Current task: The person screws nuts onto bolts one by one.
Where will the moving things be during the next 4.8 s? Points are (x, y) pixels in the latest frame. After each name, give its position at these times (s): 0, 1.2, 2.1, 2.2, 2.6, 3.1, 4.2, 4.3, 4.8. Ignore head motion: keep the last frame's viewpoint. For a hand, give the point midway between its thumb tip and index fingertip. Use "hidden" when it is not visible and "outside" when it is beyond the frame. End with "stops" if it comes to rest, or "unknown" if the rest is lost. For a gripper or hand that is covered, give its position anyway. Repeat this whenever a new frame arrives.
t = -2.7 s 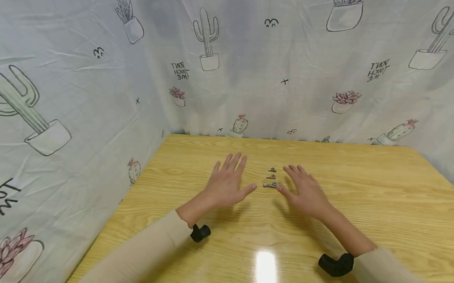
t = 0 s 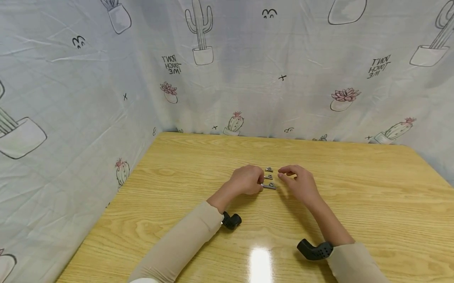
long silver bolt: (268, 187) (259, 182) (256, 175) (257, 174) (256, 170) (255, 166) (257, 169) stops
large silver nut: (272, 185) (272, 185) (272, 185) (272, 185) (272, 186) (271, 183) (270, 172) (270, 171) (267, 169)
left hand: (260, 188) (252, 183) (248, 180) (249, 180) (249, 176) (248, 172) (250, 176) stops
right hand: (278, 174) (273, 180) (271, 187) (271, 187) (270, 187) (269, 185) (270, 173) (269, 172) (267, 171)

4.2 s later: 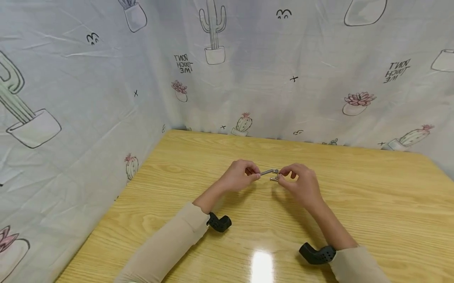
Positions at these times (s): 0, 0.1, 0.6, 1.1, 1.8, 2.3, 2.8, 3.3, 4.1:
long silver bolt: (266, 172) (266, 173) (267, 174) (269, 171) (269, 172) (271, 175) (274, 179) (271, 173) (270, 172)
left hand: (258, 178) (259, 178) (260, 179) (262, 177) (263, 177) (264, 180) (267, 184) (264, 178) (263, 178)
right hand: (278, 177) (278, 175) (275, 174) (276, 169) (276, 170) (278, 173) (282, 180) (281, 168) (277, 172)

